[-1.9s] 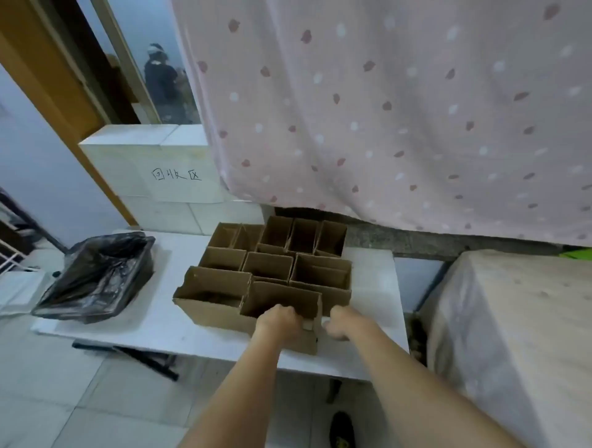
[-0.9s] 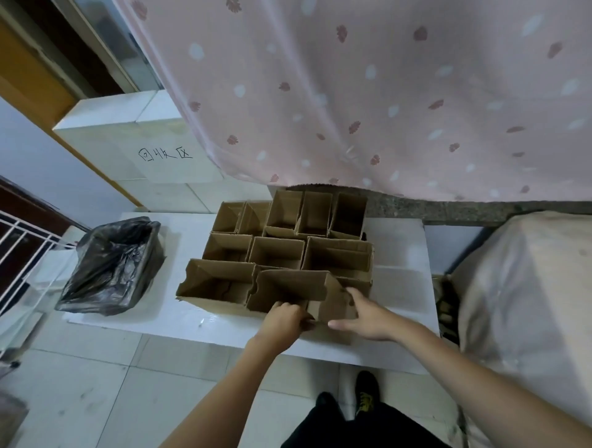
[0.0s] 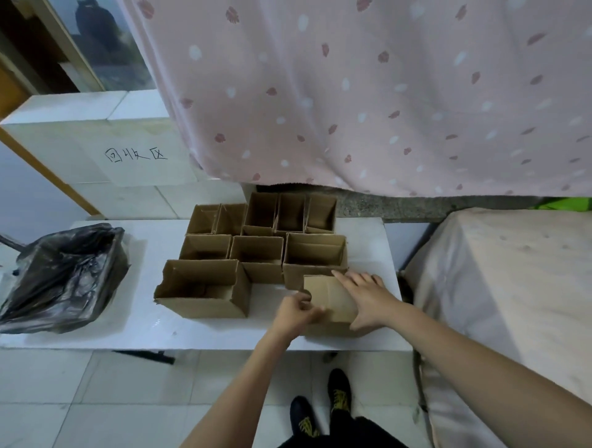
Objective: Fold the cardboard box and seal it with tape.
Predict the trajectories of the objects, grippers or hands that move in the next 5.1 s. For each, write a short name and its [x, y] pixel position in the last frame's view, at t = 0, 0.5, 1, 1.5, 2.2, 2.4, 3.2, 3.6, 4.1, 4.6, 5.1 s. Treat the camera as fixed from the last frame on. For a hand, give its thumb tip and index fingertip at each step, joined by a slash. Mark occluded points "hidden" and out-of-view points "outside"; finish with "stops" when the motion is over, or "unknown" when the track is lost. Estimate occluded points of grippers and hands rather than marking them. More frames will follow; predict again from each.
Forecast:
brown cardboard box with shipping label: [333, 305] [343, 307] [341, 302] [345, 302] [346, 301] [346, 300] [348, 298] [349, 299] [339, 303] [384, 288] [376, 293]
clear packing tape: [340, 297] [340, 297] [340, 297] [354, 289] [356, 289] [363, 288] [386, 277] [385, 278] [379, 286] [379, 272] [377, 278]
left hand: [324, 309]/[311, 301] [321, 311]/[303, 286] [353, 307]/[340, 275] [359, 309]/[338, 281] [363, 308]/[338, 280] [361, 306]/[337, 279] [362, 302]/[335, 276] [368, 305]/[338, 277] [353, 319]/[357, 271] [379, 315]/[354, 262] [361, 318]/[335, 270]
right hand: [348, 326]/[334, 267] [361, 305]/[367, 290] [354, 297]/[356, 285] [353, 286]/[356, 288] [354, 286]/[357, 287] [361, 283]/[364, 284] [393, 270]/[395, 267] [384, 269]/[381, 265] [380, 289]/[374, 280] [391, 262]/[386, 262] [389, 275]/[382, 271]

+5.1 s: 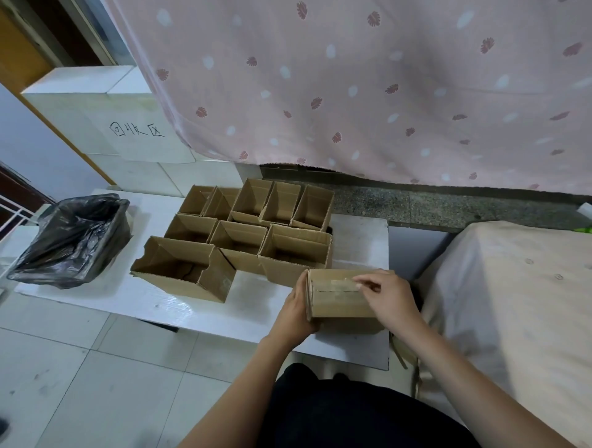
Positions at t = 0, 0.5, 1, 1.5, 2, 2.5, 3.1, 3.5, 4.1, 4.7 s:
brown cardboard box with shipping label: [346, 301] [351, 303] [352, 302] [352, 301] [353, 300] [354, 301] [357, 299] stops
clear packing tape: [344, 285] [344, 295] [347, 294] [361, 292] [360, 298] [363, 294] [381, 288] [384, 292] [377, 294] [397, 288]
left hand: [324, 326]/[306, 270] [348, 316]/[327, 274] [348, 315]/[325, 277] [349, 315]/[335, 278] [359, 320]/[335, 279] [359, 312]/[337, 276] [360, 311]/[342, 274] stops
right hand: [358, 285]/[351, 279] [339, 296]/[351, 295] [347, 293]/[348, 287] [364, 302]/[357, 282] [358, 303]/[365, 300] [363, 295]/[359, 294] [381, 302]/[380, 285] [375, 300]/[379, 295] [373, 303]/[371, 292] [395, 296]/[394, 288]

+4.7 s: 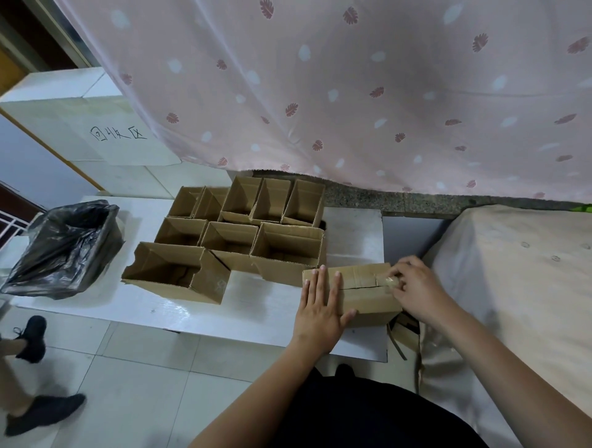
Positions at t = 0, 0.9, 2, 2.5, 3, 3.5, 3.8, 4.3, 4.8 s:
brown cardboard box with shipping label: [352, 293] [355, 293] [362, 301] [367, 301] [360, 302] [357, 298] stops
clear packing tape: [390, 282] [398, 282] [362, 282] [361, 283] [357, 285] [366, 281] [365, 282] [372, 287] [369, 286]
left hand: [354, 307]/[335, 270] [354, 306]/[335, 269] [370, 323]/[354, 255] [345, 331]/[328, 270] [360, 320]/[334, 265] [367, 312]/[338, 270] stops
right hand: [389, 290]/[387, 282] [400, 286]/[405, 283] [365, 275]/[374, 276] [362, 274]/[355, 275] [357, 284]/[350, 281] [357, 296]/[360, 272] [365, 292]/[363, 277] [372, 295]/[369, 282] [356, 302]/[372, 285]

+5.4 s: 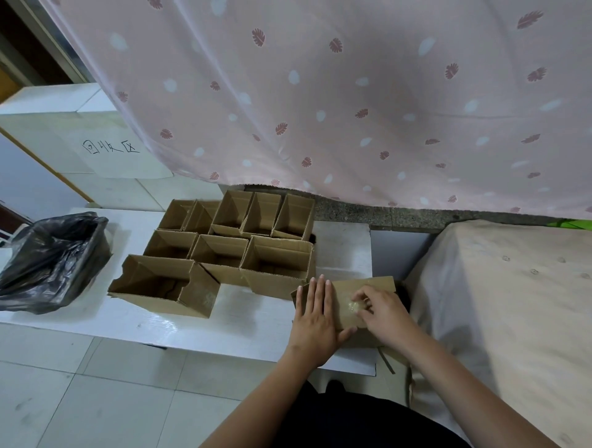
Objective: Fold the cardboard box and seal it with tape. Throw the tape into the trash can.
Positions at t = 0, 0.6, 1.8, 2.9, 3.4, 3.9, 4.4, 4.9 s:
brown cardboard box with shipping label: [346, 310] [346, 309] [357, 315] stops
clear packing tape: [356, 307] [355, 294] [226, 291] [23, 261] [52, 255] [73, 256] [62, 266] [54, 267]
left hand: [354, 323]/[326, 281] [354, 319]/[326, 278] [173, 293]/[161, 275] outside outside outside outside outside
right hand: [354, 309]/[352, 300] [348, 297]/[350, 284] [213, 295]/[215, 282] [8, 267]/[3, 255] [44, 258]/[47, 252] [65, 262]/[71, 255] [59, 266]/[67, 256] [14, 261]/[40, 239]

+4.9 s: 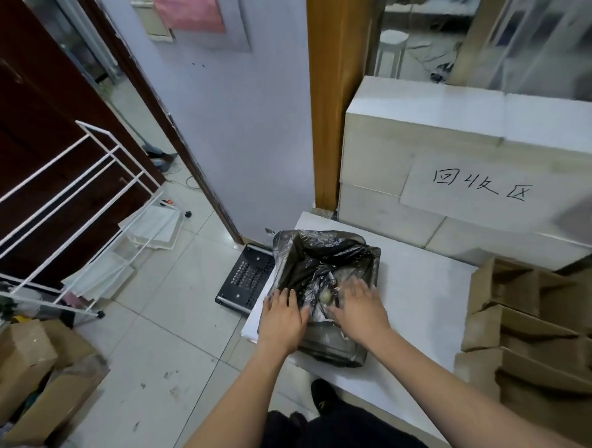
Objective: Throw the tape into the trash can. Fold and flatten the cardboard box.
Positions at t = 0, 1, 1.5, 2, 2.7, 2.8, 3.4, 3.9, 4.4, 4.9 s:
left hand: [305, 303]/[290, 287] [532, 439]/[503, 398] outside outside outside outside outside outside outside outside
right hand: [331, 302]/[347, 275] outside outside outside outside outside outside outside outside outside

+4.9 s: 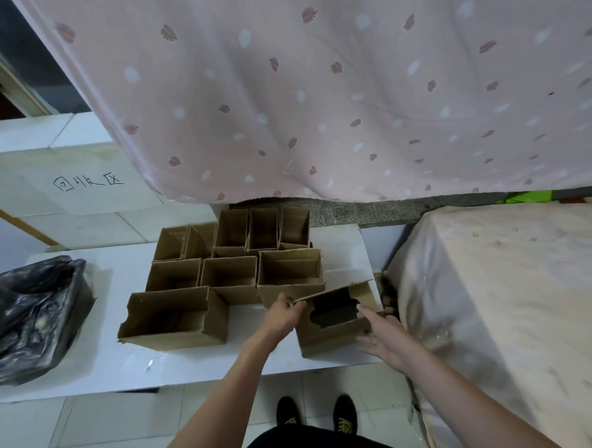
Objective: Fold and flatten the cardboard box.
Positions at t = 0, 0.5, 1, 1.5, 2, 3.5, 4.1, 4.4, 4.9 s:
brown cardboard box with shipping label: [337, 317] [336, 320] [332, 325] [329, 324] [325, 324] [332, 328] stops
left hand: [304, 300]/[297, 298] [309, 317]/[291, 300] [304, 315]/[300, 317] [302, 317]/[297, 319] [283, 313]/[292, 320] [303, 367]/[312, 325] [321, 328]/[313, 305] stops
right hand: [353, 308]/[377, 311] [364, 312]/[379, 311] [344, 315]/[365, 309] [349, 325]/[361, 315] [364, 318]/[363, 299] [361, 336]/[378, 328] [333, 327]/[340, 304] stops

